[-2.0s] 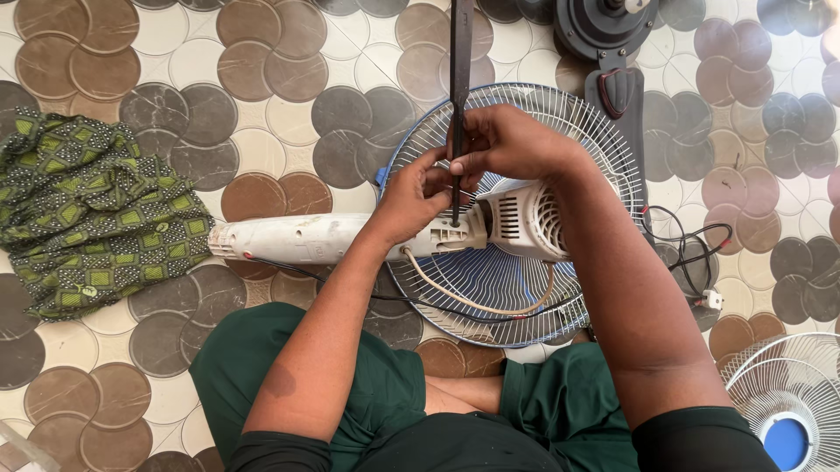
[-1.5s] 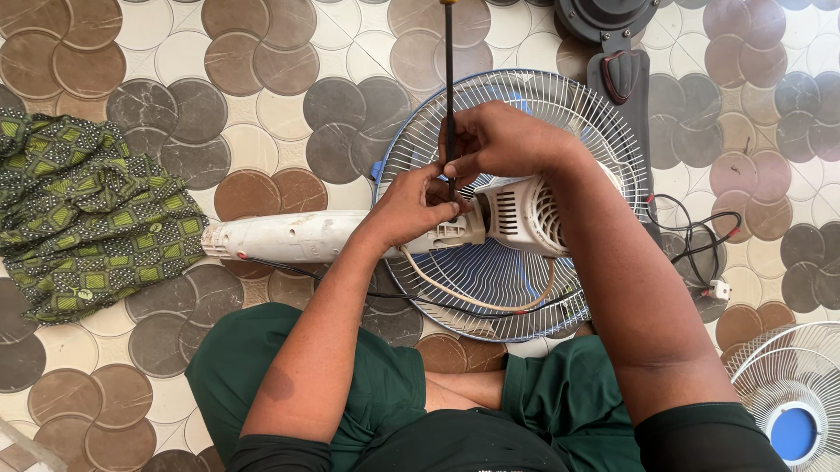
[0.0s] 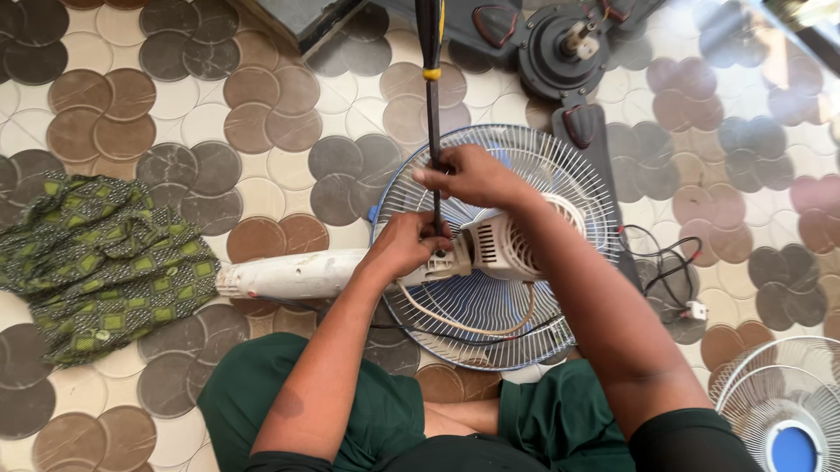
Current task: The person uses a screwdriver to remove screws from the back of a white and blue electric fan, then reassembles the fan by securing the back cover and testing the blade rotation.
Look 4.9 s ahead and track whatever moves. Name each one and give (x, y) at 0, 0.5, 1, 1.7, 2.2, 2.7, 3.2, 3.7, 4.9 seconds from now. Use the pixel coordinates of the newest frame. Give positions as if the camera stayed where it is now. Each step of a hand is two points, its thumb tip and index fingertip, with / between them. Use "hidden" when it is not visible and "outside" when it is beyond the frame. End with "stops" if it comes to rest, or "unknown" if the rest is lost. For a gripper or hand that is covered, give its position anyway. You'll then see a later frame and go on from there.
long metal file tool with black and yellow handle: (433, 118) (431, 120) (413, 124) (433, 124) (434, 127) (428, 128) (447, 121) (440, 121) (459, 130)
left hand: (447, 241)/(448, 233) (439, 207)/(447, 189) (440, 208)/(435, 196) (453, 215)/(446, 207) (452, 207)/(443, 207) (442, 204)/(458, 201) (454, 202)/(456, 203) (451, 200)/(458, 201) (463, 213)/(468, 211)
right hand: (415, 176)/(436, 181) (418, 154)/(429, 147) (418, 160)/(416, 162) (426, 143)/(428, 151) (409, 167)/(425, 131) (424, 157)/(425, 151) (419, 157)/(439, 112) (424, 169)/(433, 132) (442, 141)/(431, 113)

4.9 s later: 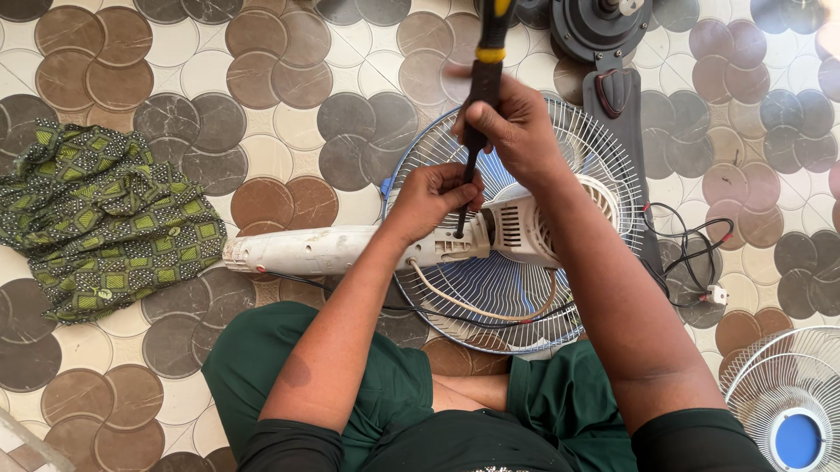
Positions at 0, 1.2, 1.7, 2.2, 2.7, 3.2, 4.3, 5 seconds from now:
long metal file tool with black and yellow handle: (483, 94) (486, 89) (486, 89) (468, 103) (475, 95) (471, 96) (469, 100) (446, 92)
left hand: (479, 187)/(484, 185) (474, 194)/(482, 179) (474, 195)/(478, 185) (464, 194)/(478, 182) (471, 187)/(470, 177) (469, 185)/(475, 174) (466, 179)/(478, 173) (453, 165)/(468, 167)
right hand: (466, 106)/(454, 73) (481, 77)/(466, 74) (462, 97)/(497, 38) (473, 107)/(455, 122) (462, 103)/(460, 85) (444, 129)/(468, 60) (466, 108)/(439, 108) (439, 147)/(443, 115)

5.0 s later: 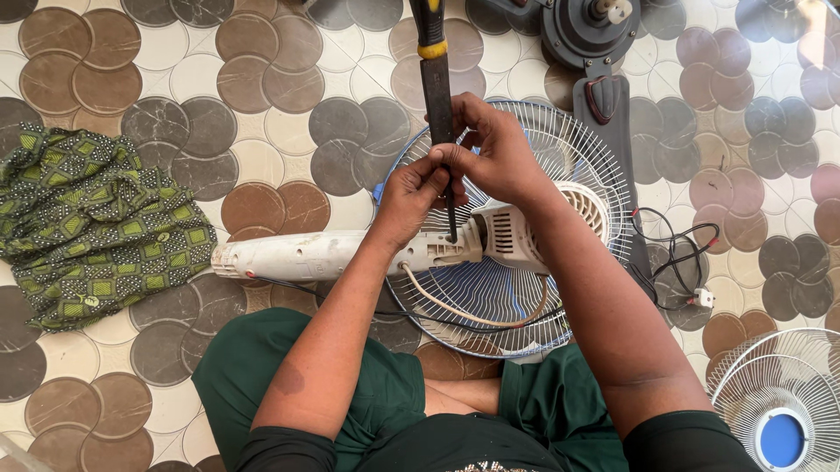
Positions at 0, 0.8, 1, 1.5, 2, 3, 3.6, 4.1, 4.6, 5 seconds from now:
long metal file tool with black and yellow handle: (438, 97) (436, 102) (435, 100) (466, 114) (458, 116) (463, 102) (462, 99) (457, 104) (464, 118) (476, 112)
left hand: (445, 170)/(461, 171) (443, 169)/(457, 175) (443, 169)/(456, 175) (463, 181)/(471, 180) (463, 189)/(460, 187) (465, 184)/(470, 180) (466, 182)/(472, 179) (459, 187)/(462, 187) (464, 197)/(468, 197) (472, 194)/(469, 197)
right hand: (432, 151)/(435, 120) (429, 153)/(436, 125) (430, 154)/(437, 125) (439, 139)/(459, 109) (447, 132)/(441, 135) (445, 140)/(445, 90) (441, 139)/(448, 86) (443, 141)/(451, 118) (450, 157)/(444, 148) (452, 124)/(480, 83)

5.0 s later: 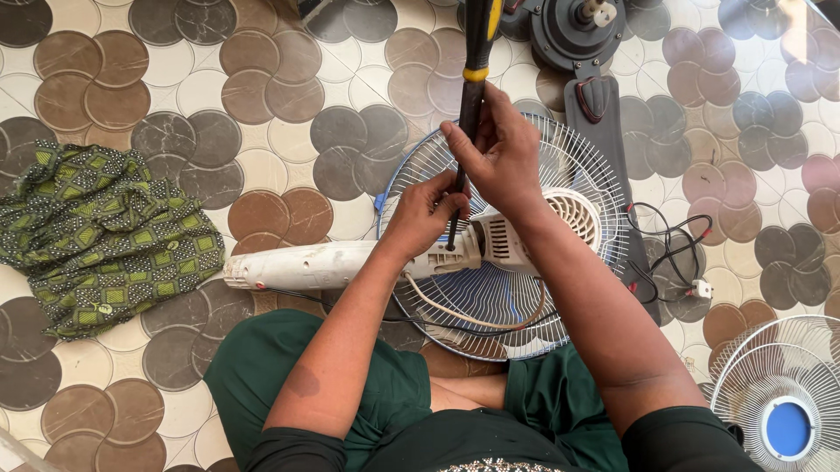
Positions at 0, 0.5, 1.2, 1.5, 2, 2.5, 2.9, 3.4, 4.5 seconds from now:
long metal file tool with black and yellow handle: (469, 114) (455, 127) (451, 108) (451, 109) (460, 108) (451, 108) (445, 115) (452, 106) (450, 121)
right hand: (445, 127)/(472, 86) (458, 141)/(444, 154) (439, 137)/(432, 111) (435, 155)/(433, 119) (433, 167)/(436, 103) (440, 145)/(434, 108) (443, 151)/(432, 152) (449, 145)/(441, 122) (448, 153)/(435, 150)

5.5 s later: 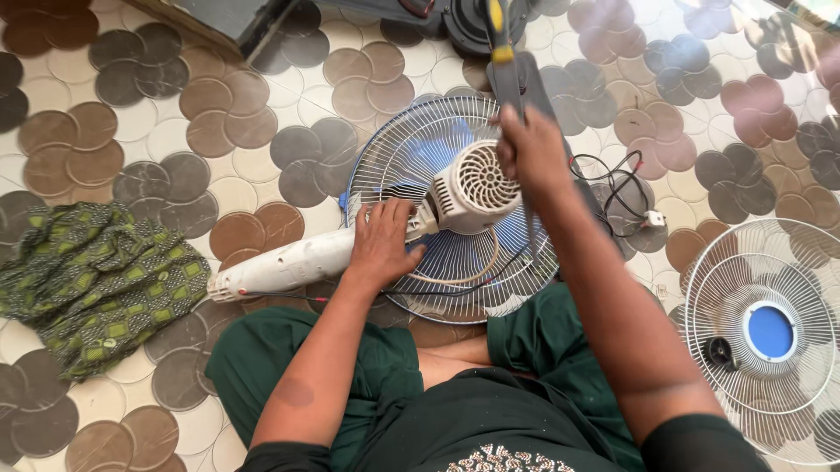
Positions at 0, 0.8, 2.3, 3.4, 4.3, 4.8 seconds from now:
long metal file tool with black and yellow handle: (509, 102) (577, 251) (578, 246) (638, 253) (610, 247) (606, 245)
white and blue electric fan: (433, 212) (448, 210) (446, 195) stops
left hand: (423, 250)/(412, 206) (429, 240)/(408, 204) (434, 248)/(437, 224) (542, 297)/(546, 268) (528, 210)/(574, 224) (543, 215)/(577, 216)
right hand: (508, 111)/(498, 125) (589, 252)/(587, 235) (606, 239)/(586, 238) (561, 269)/(562, 250) (592, 262)/(588, 255) (584, 258)/(581, 248)

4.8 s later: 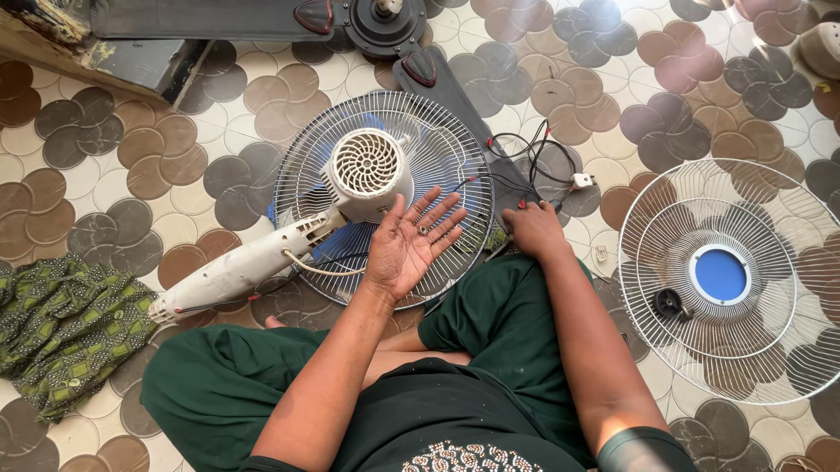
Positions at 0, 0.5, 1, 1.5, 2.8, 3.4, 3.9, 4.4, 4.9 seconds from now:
long metal file tool with black and yellow handle: (530, 218) (535, 212) (539, 207) (543, 213) (467, 244) (519, 216) (488, 268) (428, 298) (424, 298)
small metal nut: (423, 231) (560, 265) (665, 291) (674, 288) hidden hidden hidden hidden hidden
left hand: (394, 196)/(438, 192) (541, 229)/(549, 227) (666, 307)/(669, 298) (675, 294)/(681, 283) (334, 244)/(309, 204) (330, 251)/(312, 222) (326, 245)/(317, 208) (323, 239)/(313, 201) (326, 236)/(313, 201)
right hand: (513, 235)/(511, 227) (499, 242)/(503, 239) (493, 228)/(497, 221) (494, 235)/(498, 235) (475, 258)/(491, 241) (524, 239)/(555, 208) (493, 292)/(510, 265) (439, 320)/(445, 305) (433, 320)/(439, 305)

